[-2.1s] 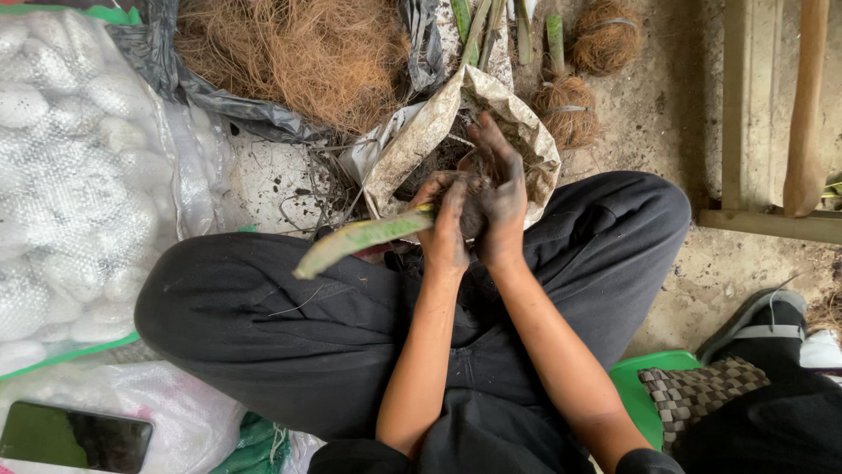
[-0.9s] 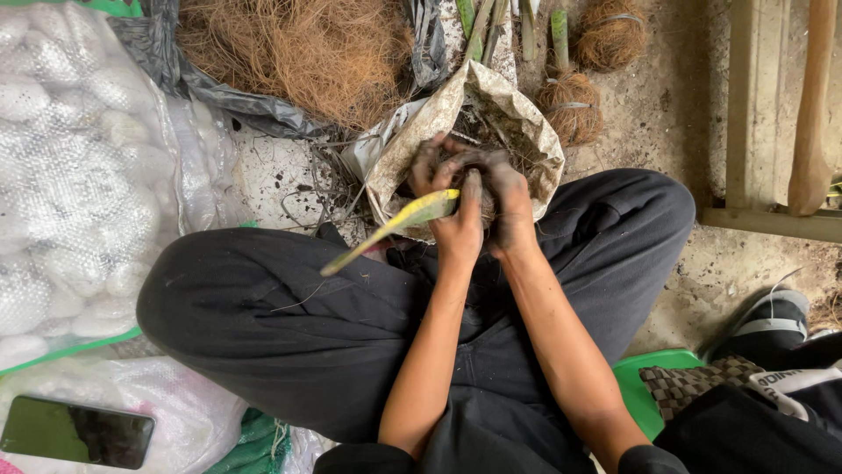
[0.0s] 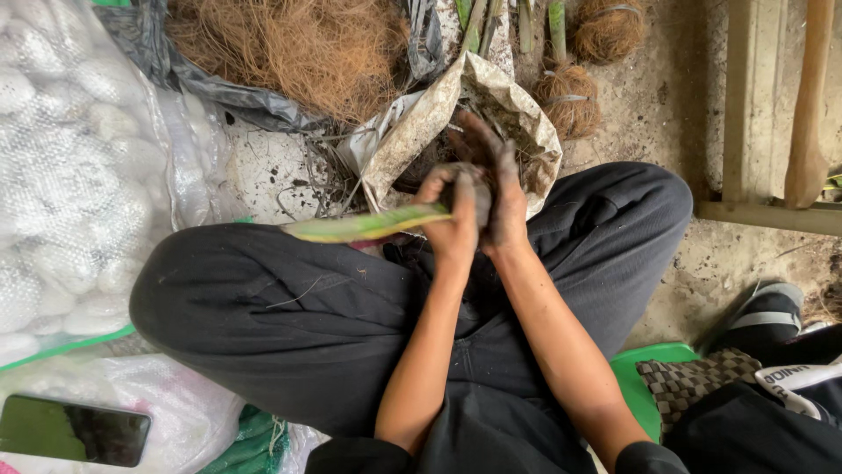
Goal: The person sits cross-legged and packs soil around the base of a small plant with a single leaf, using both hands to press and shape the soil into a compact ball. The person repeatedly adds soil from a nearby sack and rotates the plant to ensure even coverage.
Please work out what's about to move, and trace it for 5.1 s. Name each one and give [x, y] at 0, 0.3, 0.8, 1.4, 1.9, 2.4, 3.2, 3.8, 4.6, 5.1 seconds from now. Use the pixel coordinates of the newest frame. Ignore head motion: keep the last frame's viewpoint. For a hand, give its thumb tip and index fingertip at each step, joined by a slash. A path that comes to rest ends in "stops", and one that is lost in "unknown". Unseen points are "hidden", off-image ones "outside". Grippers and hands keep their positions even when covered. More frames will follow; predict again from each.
single-leaf plant with soil ball: [460, 205] [457, 208] [452, 201] [453, 199] [463, 206] [459, 209] [476, 215] [464, 200] [480, 201] [465, 208]
left hand: [461, 172]/[464, 172] [471, 184]/[464, 168] [432, 167]/[455, 145] [443, 173]/[448, 166] [476, 177]/[485, 174] [455, 171]/[425, 141] [500, 186]/[498, 177] [445, 166]/[460, 138] [475, 179]/[475, 147] [443, 169]/[463, 158]
right hand: [510, 150]/[470, 121] [510, 159]/[459, 153] [481, 190]/[458, 171] [470, 192]/[454, 160] [508, 162]/[492, 112] [480, 175]/[458, 175] [527, 151]/[476, 121] [482, 197]/[475, 183] [541, 156]/[478, 139] [503, 223]/[456, 184]

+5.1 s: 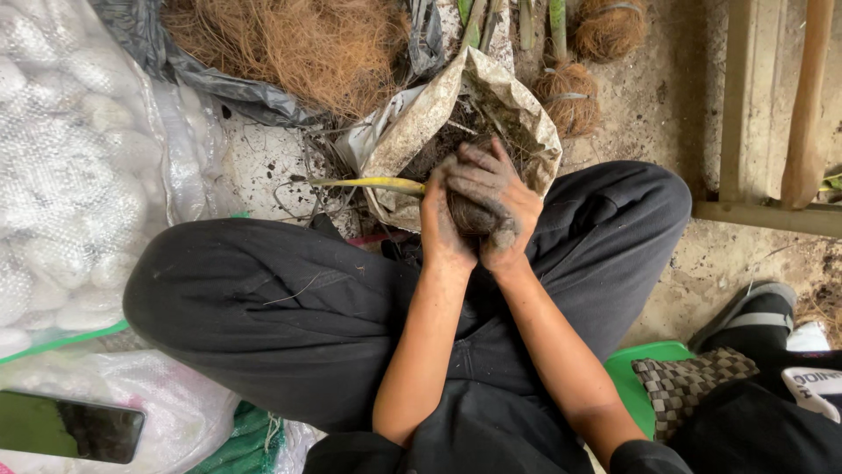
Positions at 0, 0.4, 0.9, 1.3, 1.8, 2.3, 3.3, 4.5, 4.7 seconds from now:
single-leaf plant with soil ball: [464, 205] [464, 203] [462, 210] [466, 201] [487, 187] [486, 197] [471, 202] [486, 188] [481, 187]
left hand: [442, 166]/[463, 155] [467, 174]/[470, 164] [458, 177]/[412, 135] [446, 164]/[468, 142] [487, 171]/[484, 131] [503, 179]/[504, 175] [452, 170]/[474, 159] [506, 212]/[490, 148] [498, 207]/[486, 149]
right hand: [503, 221]/[455, 181] [541, 149]/[483, 109] [482, 181]/[457, 177] [503, 207]/[473, 182] [549, 159]/[515, 146] [525, 159]/[490, 142] [518, 208]/[479, 164] [518, 154]/[491, 154] [514, 155]/[489, 153]

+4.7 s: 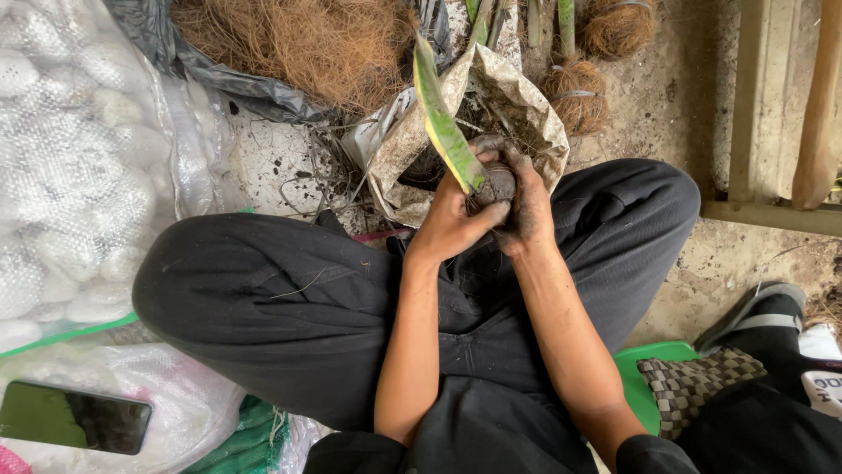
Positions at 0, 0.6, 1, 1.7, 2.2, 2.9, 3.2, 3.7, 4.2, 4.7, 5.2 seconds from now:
single-leaf plant with soil ball: [487, 184] [485, 191] [487, 187] [468, 191] [465, 200] [456, 194] [473, 204] [459, 199] stops
left hand: [503, 205]/[492, 146] [489, 188]/[494, 145] [498, 171]/[490, 135] [468, 172]/[469, 166] [451, 177]/[457, 145] [464, 168]/[468, 166] [491, 177]/[492, 173] [445, 167]/[458, 156] [445, 166]/[440, 146] [446, 172]/[453, 167] [442, 168]/[408, 153]
right hand: [520, 153]/[495, 151] [514, 156]/[490, 160] [532, 157]/[500, 159] [504, 168]/[499, 134] [493, 181]/[458, 164] [482, 168]/[472, 139] [511, 161]/[476, 131] [483, 197]/[467, 180] [478, 165]/[461, 167] [490, 165]/[472, 130] [473, 185]/[460, 176]

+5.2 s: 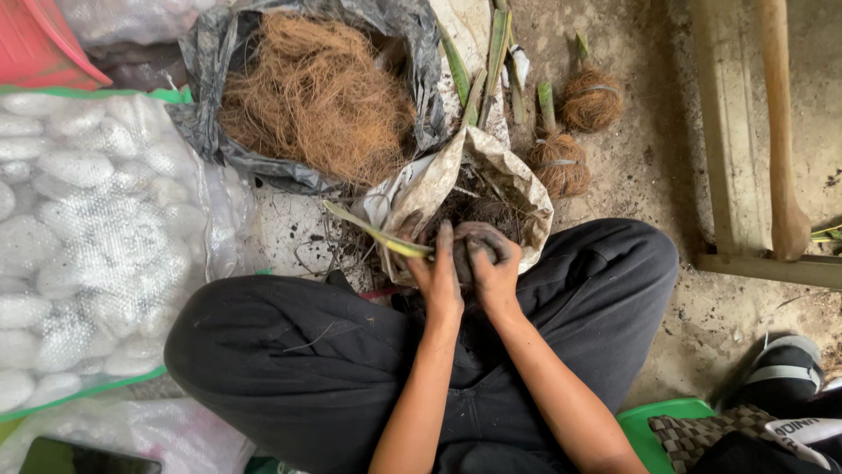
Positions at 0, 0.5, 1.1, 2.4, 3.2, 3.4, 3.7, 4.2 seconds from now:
left hand: [442, 229]/[412, 216] [453, 224]/[441, 207] [442, 228]/[458, 225] [453, 239]/[428, 209] [437, 225]/[435, 221] [439, 225]/[438, 220] [438, 223]/[440, 218] [472, 232]/[449, 225]
right hand: [471, 244]/[460, 236] [493, 216]/[456, 199] [472, 235]/[468, 199] [476, 249]/[458, 242] [491, 235]/[506, 196] [487, 252]/[514, 199] [475, 259]/[507, 189] [493, 255]/[486, 205]

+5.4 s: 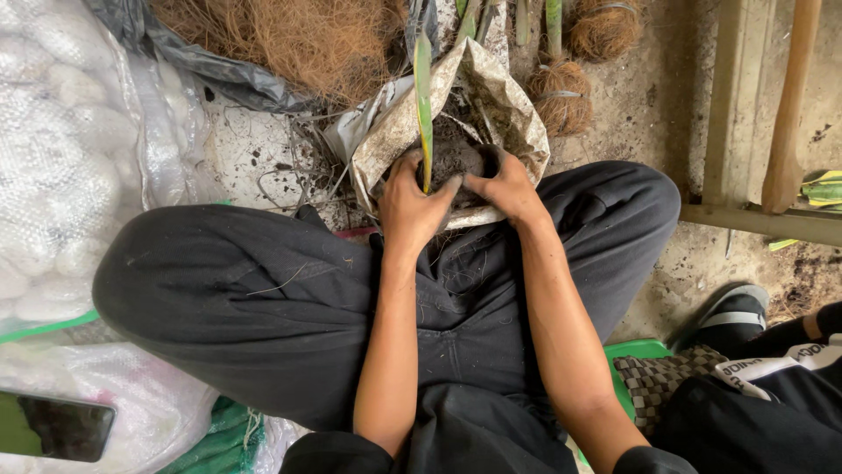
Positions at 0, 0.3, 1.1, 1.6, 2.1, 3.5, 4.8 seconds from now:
single-leaf plant with soil ball: [429, 195] [433, 196] [428, 198] [433, 197] [443, 201] [446, 213] [410, 203]
clump of dark fibrous soil: [460, 155] [463, 154] [455, 148] [458, 149] [468, 149] [498, 153] [499, 146]
left hand: [458, 179]/[426, 159] [467, 194]/[425, 154] [445, 176]/[412, 150] [449, 175]/[425, 145] [464, 181]/[450, 145] [477, 189]/[465, 162] [422, 170]/[419, 176]
right hand: [466, 179]/[476, 146] [468, 169]/[482, 139] [471, 172]/[488, 115] [465, 177]/[488, 126] [467, 163]/[488, 131] [537, 143]/[537, 118] [537, 129]/[526, 120]

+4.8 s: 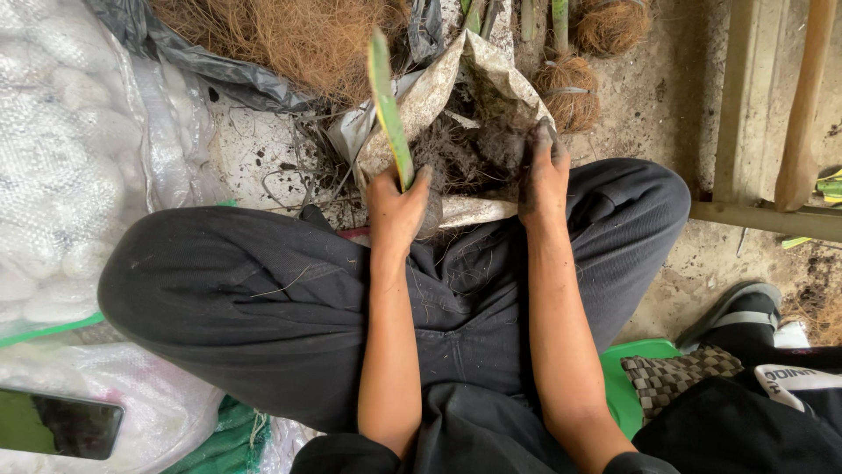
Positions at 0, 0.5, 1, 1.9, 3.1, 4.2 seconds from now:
single-leaf plant with soil ball: [414, 201] [443, 205] [432, 200] [429, 195] [409, 195] [446, 191]
clump of dark fibrous soil: [504, 144] [480, 152] [476, 159] [472, 155] [504, 153] [475, 166]
left hand: [427, 169]/[424, 175] [462, 171]/[452, 160] [438, 159]/[435, 187] [431, 163]/[429, 163] [416, 168]/[410, 165] [458, 169]/[450, 137]
right hand: [543, 127]/[532, 117] [476, 183]/[477, 135] [469, 180]/[476, 134] [474, 164]/[492, 131] [521, 152]/[527, 130] [478, 179]/[483, 145]

